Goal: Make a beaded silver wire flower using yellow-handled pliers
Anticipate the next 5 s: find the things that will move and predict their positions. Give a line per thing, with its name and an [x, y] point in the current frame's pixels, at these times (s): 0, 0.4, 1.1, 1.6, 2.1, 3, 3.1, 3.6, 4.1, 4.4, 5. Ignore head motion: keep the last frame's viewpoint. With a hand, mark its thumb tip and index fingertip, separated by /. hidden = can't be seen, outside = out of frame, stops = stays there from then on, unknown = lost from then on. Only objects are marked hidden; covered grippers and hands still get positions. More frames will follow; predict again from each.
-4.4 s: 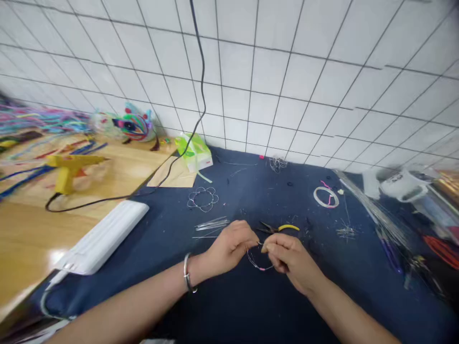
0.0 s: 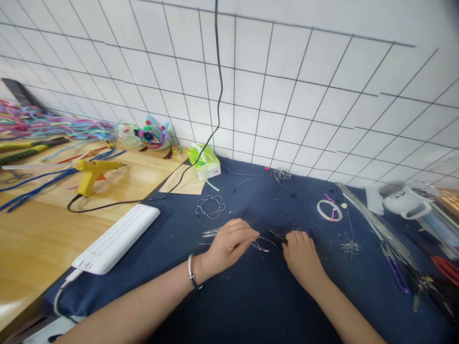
silver wire ring with pink beads: [258, 244] [262, 248] [265, 251] [266, 253] [266, 252] [266, 255] [266, 255] [269, 250] [267, 254] stops
yellow-handled pliers: [284, 239] [279, 245] [276, 250] stops
left hand: [252, 241]/[261, 236] [254, 241]/[262, 238] [257, 247]/[265, 245] [258, 248]/[264, 245] [257, 246]/[264, 245] [258, 247]/[265, 246] [258, 247]/[264, 247] [260, 243]/[263, 248] [260, 243]/[264, 246] [259, 243]/[264, 244] [259, 245]/[264, 248]
right hand: [287, 243]/[287, 242] [280, 250]/[280, 241] [275, 253]/[277, 249] [273, 253]/[278, 257] [273, 253]/[275, 253] [273, 255]/[275, 261] [271, 256]/[275, 262] [274, 252]/[276, 257] stops

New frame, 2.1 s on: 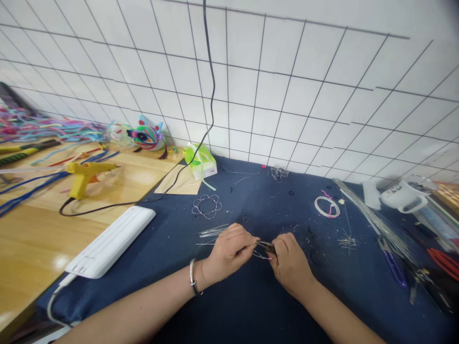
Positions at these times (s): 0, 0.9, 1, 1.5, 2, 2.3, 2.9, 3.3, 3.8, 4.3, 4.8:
silver wire ring with pink beads: [263, 250] [263, 253] [263, 253] [265, 248] [263, 252] [264, 250] [263, 251] [262, 254] [262, 253] [261, 247] [253, 252]
left hand: [253, 244]/[261, 243] [255, 246]/[261, 244] [255, 245]/[261, 245] [256, 241]/[260, 246] [256, 242]/[260, 245] [256, 241]/[261, 242] [256, 243]/[261, 246] [257, 242]/[257, 251] [255, 241]/[259, 245] [252, 240]/[260, 236] [247, 238]/[258, 236]
right hand: [270, 251]/[272, 251] [270, 253]/[272, 259] [269, 254]/[272, 260] [271, 249]/[273, 254] [269, 251]/[272, 254] [270, 252]/[272, 255] [271, 251]/[274, 254] [271, 251]/[275, 253] [270, 251]/[273, 249] [274, 246]/[278, 247] [279, 251]/[281, 253]

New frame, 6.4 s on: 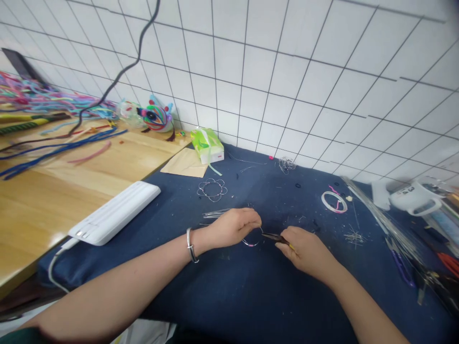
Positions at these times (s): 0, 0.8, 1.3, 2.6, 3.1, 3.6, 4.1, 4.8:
silver wire ring with pink beads: [251, 235] [253, 233] [262, 237] [267, 230] [269, 225] [267, 229] [268, 245] [263, 249]
yellow-handled pliers: [281, 240] [282, 235] [298, 225] stops
left hand: [257, 223]/[261, 229] [259, 221]/[263, 226] [267, 222]/[265, 228] [264, 220]/[264, 218] [259, 212]/[266, 223] [263, 221]/[262, 225] [265, 239]/[268, 229] [261, 247]/[263, 249]
right hand: [282, 244]/[287, 247] [281, 240]/[286, 239] [275, 233]/[270, 240] [281, 235]/[276, 235] [282, 240]/[273, 232] [288, 229]/[284, 222] [280, 234]/[277, 238] [276, 236]/[274, 240]

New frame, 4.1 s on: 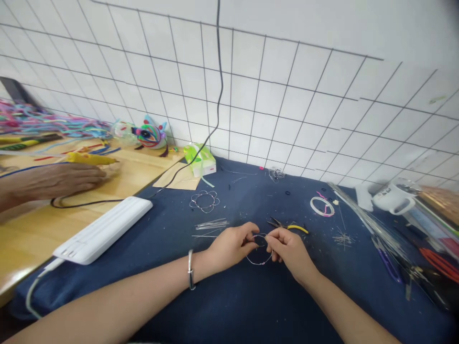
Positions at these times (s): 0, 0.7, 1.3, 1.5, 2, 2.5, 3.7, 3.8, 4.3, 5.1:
silver wire ring with pink beads: [259, 249] [254, 254] [255, 244] [257, 244] [257, 249] [250, 254] [248, 252] [248, 252] [247, 258] [254, 250]
left hand: [255, 244]/[259, 234] [252, 251]/[254, 253] [255, 230]/[253, 233] [254, 230]/[253, 230] [258, 235]/[259, 238] [257, 237]/[257, 240] [258, 244]/[257, 243] [257, 245]/[257, 243] [258, 250]/[260, 243] [256, 238]/[259, 243]
right hand: [269, 238]/[267, 242] [265, 239]/[265, 245] [269, 241]/[265, 232] [270, 240]/[267, 229] [268, 240]/[266, 235] [261, 244]/[259, 248] [265, 244]/[265, 251] [266, 243]/[266, 250] [266, 245]/[266, 251] [270, 237]/[270, 244]

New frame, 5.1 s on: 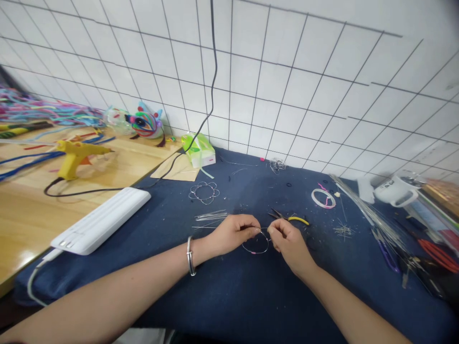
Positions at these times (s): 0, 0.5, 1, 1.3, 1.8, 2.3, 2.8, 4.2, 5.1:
left hand: [258, 230]/[260, 235] [256, 233]/[259, 241] [261, 230]/[259, 240] [260, 233]/[265, 233] [258, 226]/[258, 229] [258, 224]/[258, 228] [258, 225]/[260, 228] [259, 230]/[258, 235] [257, 220]/[256, 229]
right hand: [272, 229]/[271, 235] [271, 230]/[270, 236] [270, 230]/[268, 236] [270, 230]/[268, 236] [269, 228]/[266, 233] [267, 236]/[264, 239] [265, 237]/[263, 237] [265, 235]/[265, 238] [267, 232]/[267, 237]

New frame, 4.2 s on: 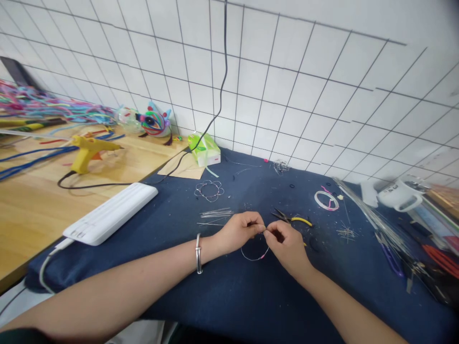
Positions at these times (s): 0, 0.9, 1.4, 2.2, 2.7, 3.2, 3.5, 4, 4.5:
silver wire ring with pink beads: [255, 246] [257, 241] [253, 244] [260, 239] [261, 239] [260, 238] [261, 237] [261, 235] [259, 230]
left hand: [264, 228]/[263, 232] [262, 217]/[261, 227] [262, 218]/[258, 232] [268, 227]/[265, 233] [270, 240]/[265, 240] [263, 218]/[261, 230] [264, 222]/[262, 232] [262, 219]/[262, 231] [260, 214]/[261, 218]

